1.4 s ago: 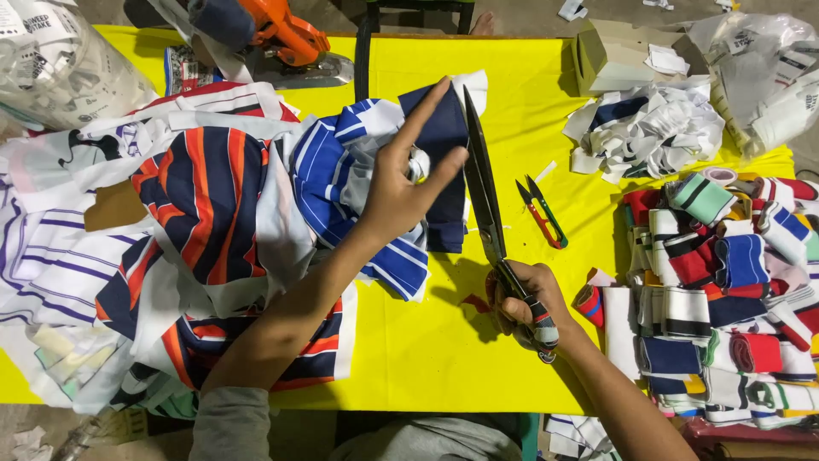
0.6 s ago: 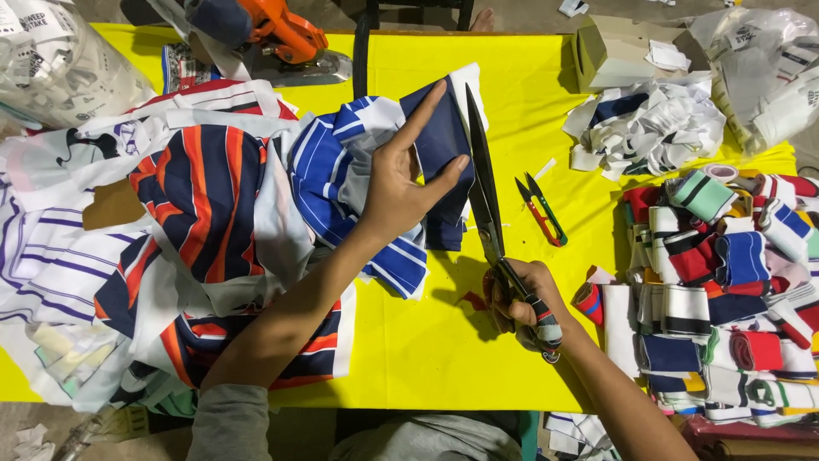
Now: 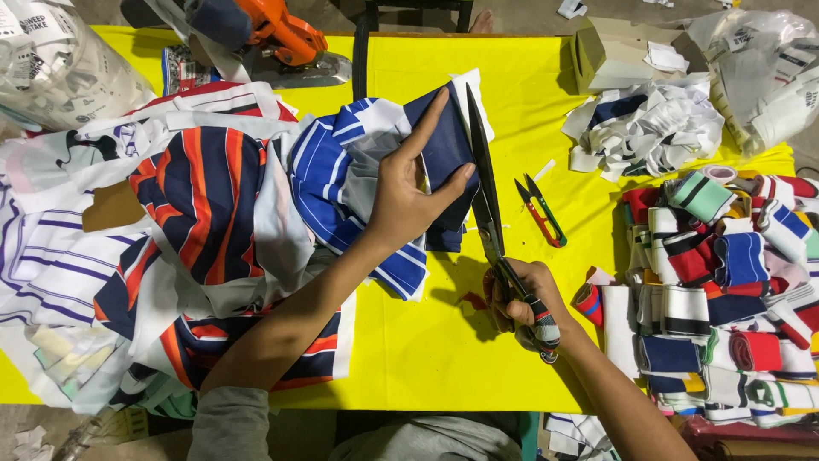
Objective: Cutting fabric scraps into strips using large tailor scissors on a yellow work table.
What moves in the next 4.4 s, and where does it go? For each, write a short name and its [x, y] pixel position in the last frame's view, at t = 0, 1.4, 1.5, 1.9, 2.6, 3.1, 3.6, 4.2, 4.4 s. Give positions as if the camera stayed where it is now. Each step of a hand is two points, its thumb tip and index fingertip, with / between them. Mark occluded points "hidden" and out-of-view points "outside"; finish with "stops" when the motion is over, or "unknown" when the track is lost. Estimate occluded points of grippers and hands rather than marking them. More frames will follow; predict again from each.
left hand: [471, 169]/[444, 96] [472, 172]/[442, 96] [472, 171]/[444, 96] [471, 171]/[443, 95] [455, 150]/[431, 88] [469, 164]/[444, 95] [474, 172]/[447, 93] stops

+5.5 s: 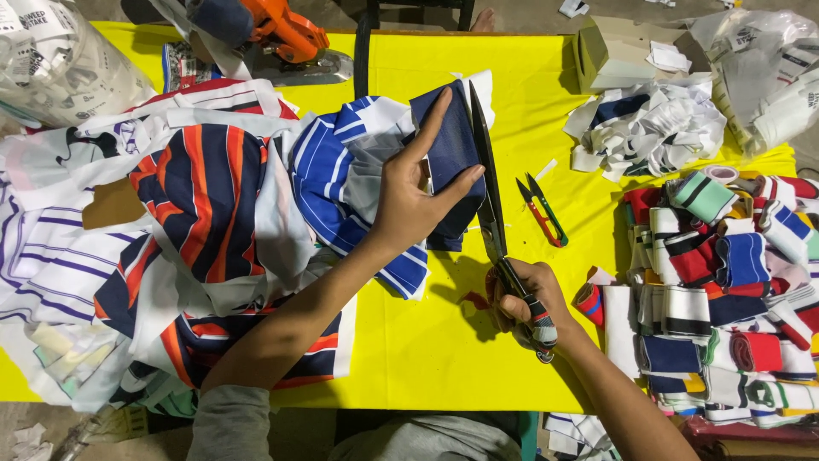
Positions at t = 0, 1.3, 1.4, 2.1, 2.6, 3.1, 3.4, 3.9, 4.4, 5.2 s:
navy fabric piece with white edge: [454, 147] [434, 136] [436, 137] [458, 152] stops
left hand: [462, 158]/[436, 91] [454, 148]/[425, 85] [457, 151]/[426, 85] [476, 180]/[437, 101] stops
right hand: [495, 295]/[500, 307] [502, 311]/[489, 304] [508, 316]/[491, 304] [520, 327]/[495, 306] [513, 321]/[496, 304] [504, 311]/[496, 306] [504, 313]/[498, 306] [507, 316]/[498, 305] [493, 302]/[498, 307] [495, 292]/[501, 306]

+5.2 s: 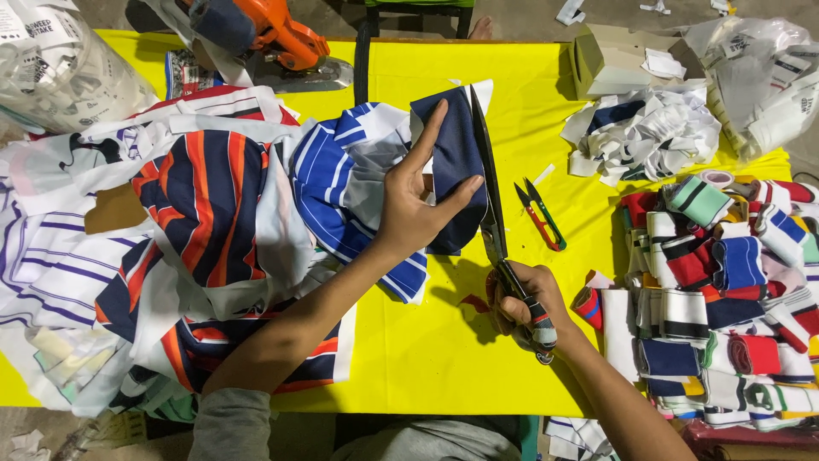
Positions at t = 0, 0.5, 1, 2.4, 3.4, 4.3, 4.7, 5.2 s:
navy fabric piece with white edge: [457, 156] [438, 156] [448, 151] stops
left hand: [478, 187]/[440, 107] [436, 134]/[418, 91] [468, 168]/[437, 99] [467, 170]/[437, 97] [466, 172]/[436, 99] [443, 150]/[428, 96] [463, 165]/[438, 99] [465, 172]/[437, 101]
right hand: [495, 296]/[500, 310] [495, 311]/[487, 306] [513, 325]/[493, 308] [499, 318]/[492, 311] [490, 300]/[496, 310] [497, 312]/[490, 309] [505, 315]/[491, 305] [511, 323]/[492, 307]

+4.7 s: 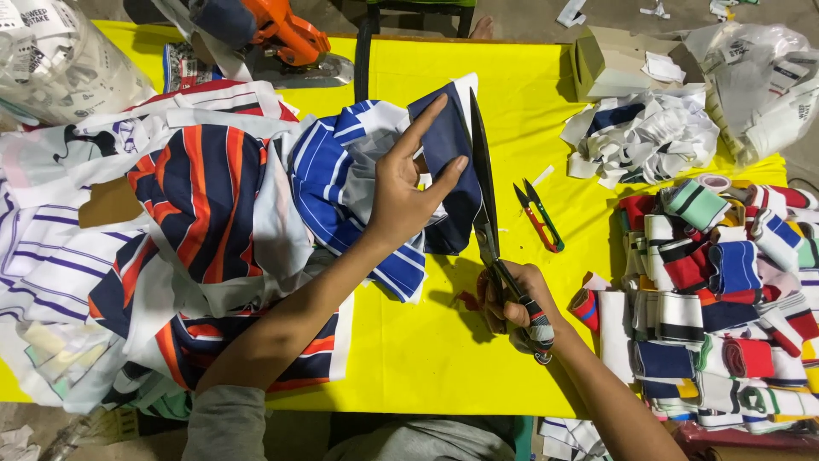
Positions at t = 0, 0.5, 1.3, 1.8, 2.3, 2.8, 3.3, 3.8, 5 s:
left hand: [464, 164]/[440, 97] [466, 171]/[439, 99] [460, 169]/[429, 98] [464, 170]/[430, 98] [462, 169]/[429, 97] [461, 166]/[428, 95] [442, 140]/[420, 88] [466, 165]/[437, 92] [469, 171]/[435, 95]
right hand: [504, 315]/[489, 304] [510, 323]/[490, 307] [503, 317]/[491, 308] [495, 307]/[491, 310] [493, 307]/[491, 313] [489, 297]/[496, 313] [486, 305]/[492, 317] [508, 327]/[492, 310] [498, 313]/[492, 313]

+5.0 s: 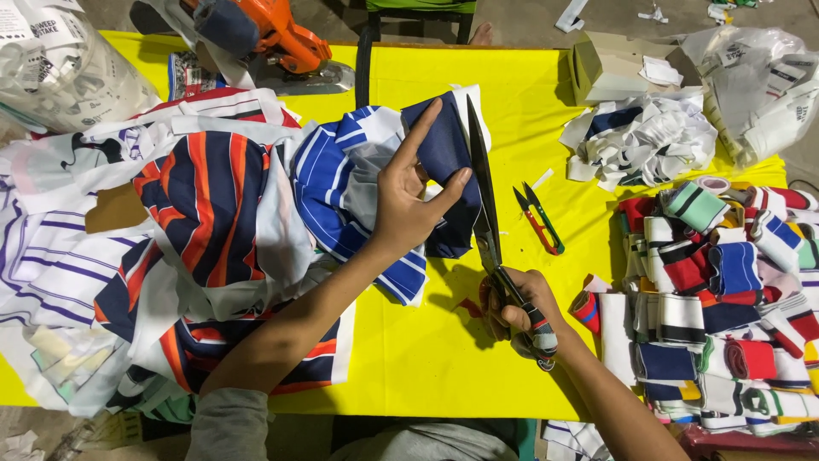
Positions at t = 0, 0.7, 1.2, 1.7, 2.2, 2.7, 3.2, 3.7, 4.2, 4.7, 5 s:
navy fabric piece with white edge: [447, 154] [445, 155] [445, 150] [432, 138] [447, 150] stops
left hand: [468, 175]/[433, 100] [469, 175]/[435, 98] [456, 166]/[430, 103] [445, 149]/[418, 92] [460, 167]/[440, 101] [451, 155]/[419, 104] [458, 159]/[441, 107] [464, 164]/[446, 104] [461, 167]/[444, 103] [463, 170]/[444, 103] [461, 171]/[439, 100]

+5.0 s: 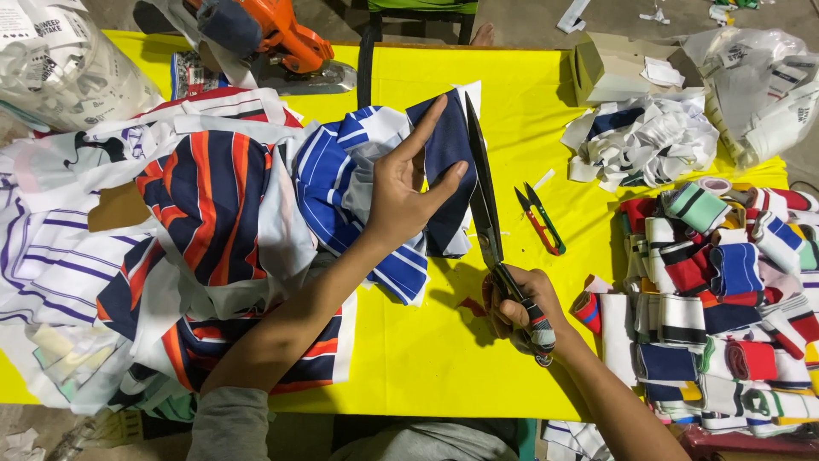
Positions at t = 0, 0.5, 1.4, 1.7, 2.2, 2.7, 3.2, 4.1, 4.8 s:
left hand: [463, 171]/[441, 100] [468, 174]/[446, 100] [474, 187]/[451, 112] [476, 190]/[453, 113] [474, 192]/[450, 115] [475, 190]/[453, 110] [465, 171]/[438, 94] [438, 148]/[401, 97] [458, 157]/[440, 109]
right hand: [494, 301]/[497, 315] [502, 314]/[496, 312] [513, 322]/[495, 313] [509, 316]/[496, 313] [516, 318]/[499, 313] [502, 310]/[500, 311] [495, 305]/[499, 313] [510, 322]/[495, 311] [515, 317]/[494, 309]

